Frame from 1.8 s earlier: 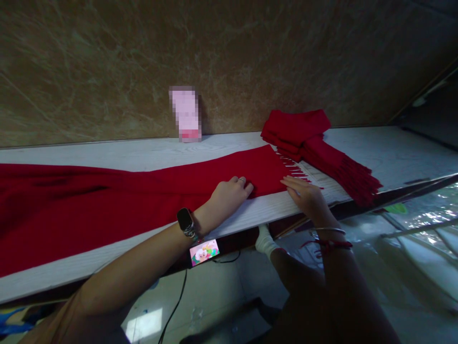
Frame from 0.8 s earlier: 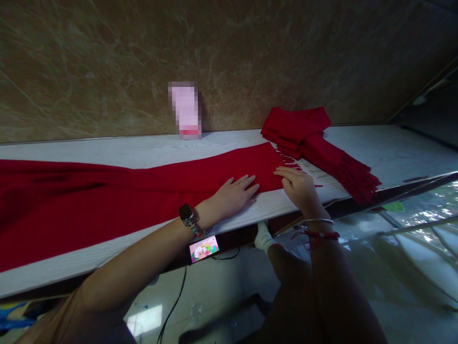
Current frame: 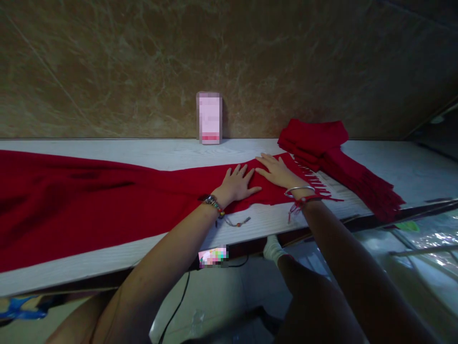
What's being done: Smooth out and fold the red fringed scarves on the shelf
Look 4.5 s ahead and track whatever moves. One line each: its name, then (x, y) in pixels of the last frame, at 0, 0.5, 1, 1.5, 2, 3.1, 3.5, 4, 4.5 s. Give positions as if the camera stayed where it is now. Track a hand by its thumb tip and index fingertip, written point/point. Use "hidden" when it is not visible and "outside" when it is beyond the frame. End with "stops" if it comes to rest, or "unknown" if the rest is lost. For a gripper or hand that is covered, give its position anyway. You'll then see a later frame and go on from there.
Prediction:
long red fringed scarf: (179, 195) (182, 196) (180, 196) (181, 196) (181, 196) (166, 199) (160, 199) (153, 203) (147, 204)
right hand: (256, 170)/(254, 160) (281, 165)/(281, 156) (277, 169)/(278, 163) (269, 181)/(267, 171) (271, 184)/(269, 172) (244, 205)/(236, 193) (254, 200)/(241, 197) (250, 205)/(239, 203) (233, 208)/(223, 207)

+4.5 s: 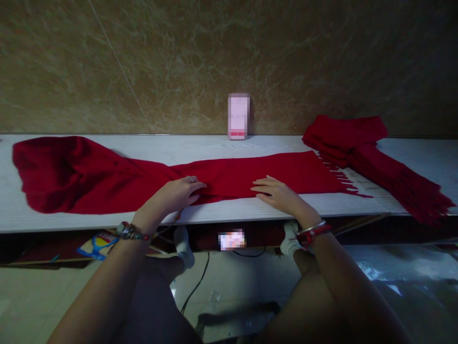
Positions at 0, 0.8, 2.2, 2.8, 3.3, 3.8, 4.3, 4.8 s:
left hand: (199, 194)/(206, 187) (224, 197)/(228, 187) (225, 187)/(227, 187) (229, 188)/(234, 189) (229, 187)/(233, 190) (230, 188)/(232, 190) (251, 200)/(256, 195) (271, 190)/(270, 183)
right hand: (256, 193)/(247, 192) (266, 189)/(245, 185) (281, 184)/(273, 188) (280, 189)/(273, 193) (279, 187)/(272, 190) (279, 186)/(273, 191) (281, 191)/(273, 194) (281, 192)/(272, 194)

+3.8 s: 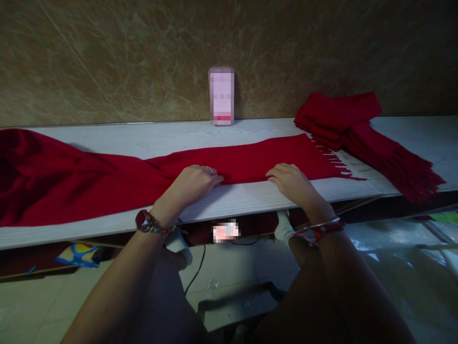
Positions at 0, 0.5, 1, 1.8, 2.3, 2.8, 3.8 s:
left hand: (216, 180)/(219, 182) (240, 192)/(245, 186) (261, 180)/(261, 171) (253, 156)/(252, 147) (248, 159)/(243, 149) (250, 165)/(240, 152) unknown
right hand: (270, 175)/(264, 180) (272, 179)/(264, 183) (273, 181)/(263, 183) (273, 180)/(264, 185) (270, 181)/(266, 187) (280, 158)/(273, 157) (270, 154)/(267, 142)

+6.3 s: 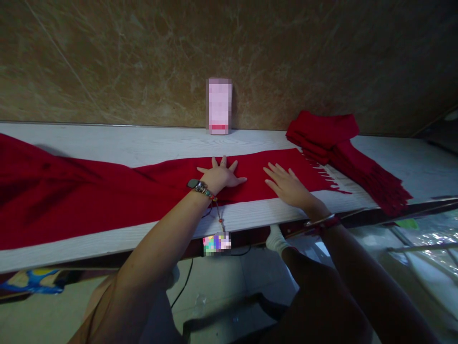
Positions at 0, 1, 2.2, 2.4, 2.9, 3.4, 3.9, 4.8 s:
left hand: (246, 179)/(236, 161) (193, 191)/(191, 176) (157, 199)/(174, 199) (159, 204)/(177, 201) (163, 208)/(179, 203) (177, 215)/(183, 211) (213, 214)/(215, 194) (220, 202)/(224, 192)
right hand: (266, 180)/(260, 169) (224, 186)/(216, 170) (229, 196)/(215, 198) (231, 198)/(216, 200) (232, 198)/(216, 198) (231, 201)/(216, 201) (235, 191)/(225, 184) (238, 198)/(230, 188)

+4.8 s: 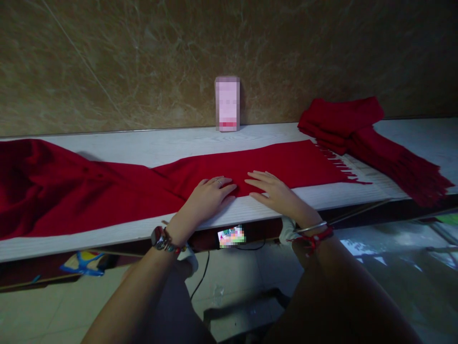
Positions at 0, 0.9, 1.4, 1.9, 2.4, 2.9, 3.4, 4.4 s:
left hand: (233, 196)/(236, 187) (231, 186)/(232, 180) (234, 187)/(234, 185) (230, 186)/(231, 187) (231, 190)/(234, 189) (228, 185)/(229, 185) (229, 186)/(229, 186) (247, 195)/(248, 187)
right hand: (250, 191)/(241, 182) (256, 181)/(244, 180) (256, 181)/(247, 181) (261, 181)/(254, 181) (263, 185)/(257, 188) (260, 184)/(254, 183) (254, 183)/(252, 186) (261, 191)/(253, 193)

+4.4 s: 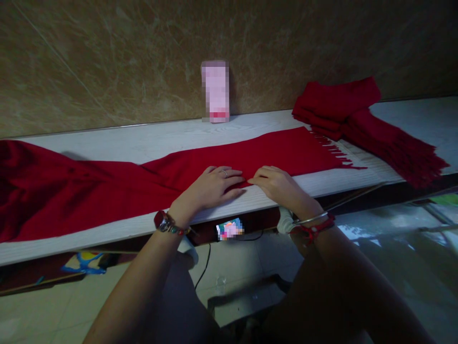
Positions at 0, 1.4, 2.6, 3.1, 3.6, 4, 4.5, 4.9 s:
left hand: (240, 187)/(241, 179) (210, 180)/(208, 167) (178, 190)/(197, 183) (178, 187)/(188, 191) (156, 191)/(175, 189) (159, 203)/(182, 191) (159, 193)/(175, 191) (192, 199)/(201, 192)
right hand: (255, 182)/(246, 184) (247, 178)/(244, 184) (220, 192)/(212, 188) (221, 183)/(221, 190) (226, 189)/(221, 191) stops

